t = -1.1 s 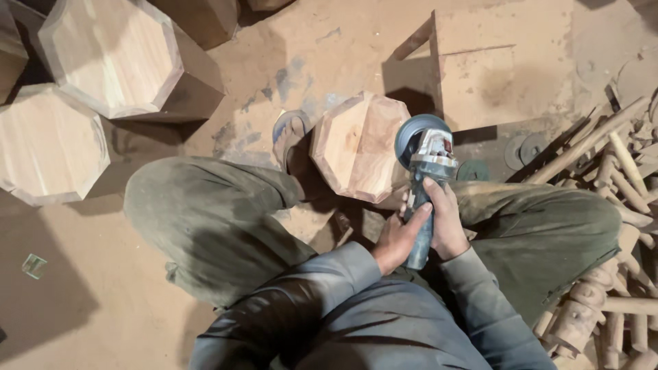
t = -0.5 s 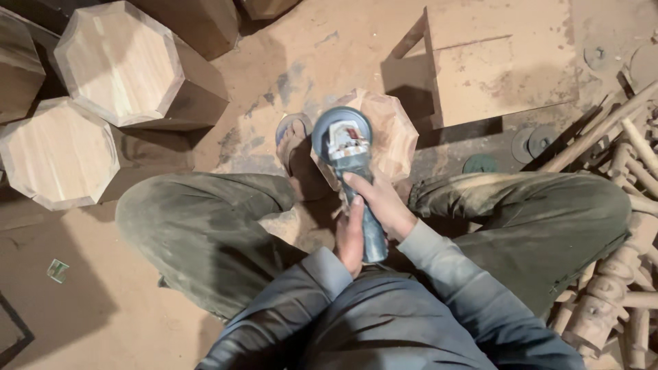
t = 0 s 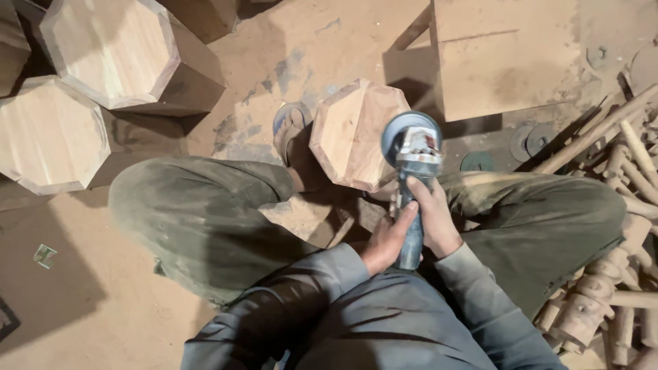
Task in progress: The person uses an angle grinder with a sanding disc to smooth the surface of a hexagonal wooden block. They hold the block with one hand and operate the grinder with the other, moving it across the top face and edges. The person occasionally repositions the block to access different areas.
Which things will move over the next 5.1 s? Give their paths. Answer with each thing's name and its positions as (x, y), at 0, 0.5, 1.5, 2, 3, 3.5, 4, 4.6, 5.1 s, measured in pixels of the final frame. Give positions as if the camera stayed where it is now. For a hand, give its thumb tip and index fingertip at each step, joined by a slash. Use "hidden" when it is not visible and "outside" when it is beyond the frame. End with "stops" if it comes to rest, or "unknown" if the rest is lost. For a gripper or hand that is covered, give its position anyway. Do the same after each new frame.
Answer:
blue angle grinder with sanding disc: (415, 180) (357, 156) (413, 153) (419, 182) (338, 166) (377, 190) (356, 186) (400, 210) (406, 178)
left hand: (412, 205)/(418, 226) (362, 181)/(374, 186) (417, 180)/(422, 189) (416, 206)/(421, 225) (342, 191)/(359, 204) (384, 223)/(387, 233) (385, 165)/(381, 155) (436, 208)/(416, 193) (453, 164)/(435, 158)
right hand: (410, 179)/(405, 177) (353, 157)/(351, 150) (412, 152)/(404, 152) (417, 180)/(408, 179) (333, 168)/(332, 168) (371, 197)/(365, 187) (351, 181)/(349, 166) (401, 217)/(399, 213) (407, 184)/(398, 176)

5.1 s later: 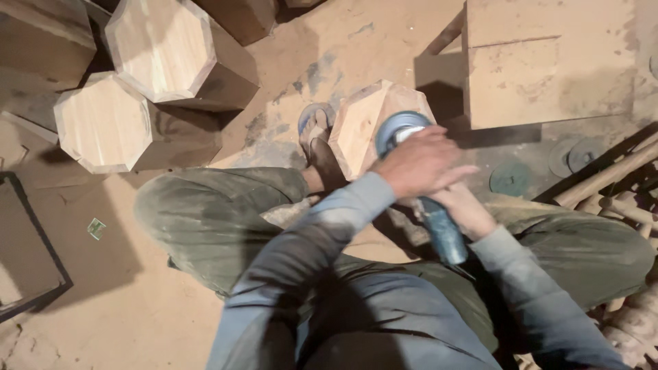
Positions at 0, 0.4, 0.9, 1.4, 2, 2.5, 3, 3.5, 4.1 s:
blue angle grinder with sanding disc: (424, 185) (396, 190) (394, 199) (438, 165) (394, 156) (378, 201) (498, 172) (559, 212) (576, 234)
left hand: (472, 173)/(454, 166) (429, 177)/(410, 171) (426, 185)/(414, 172) (479, 146)/(461, 134) (371, 121)/(367, 106) (170, 163)/(162, 132) (376, 157)/(364, 112) (397, 184)/(409, 152) (366, 145)/(332, 108)
right hand: (425, 191)/(418, 182) (391, 198)/(390, 187) (391, 208)/(391, 208) (433, 165)/(427, 152) (380, 156)/(377, 141) (374, 206)/(373, 173) (501, 170)/(487, 164) (576, 220)/(541, 211) (595, 246)/(561, 229)

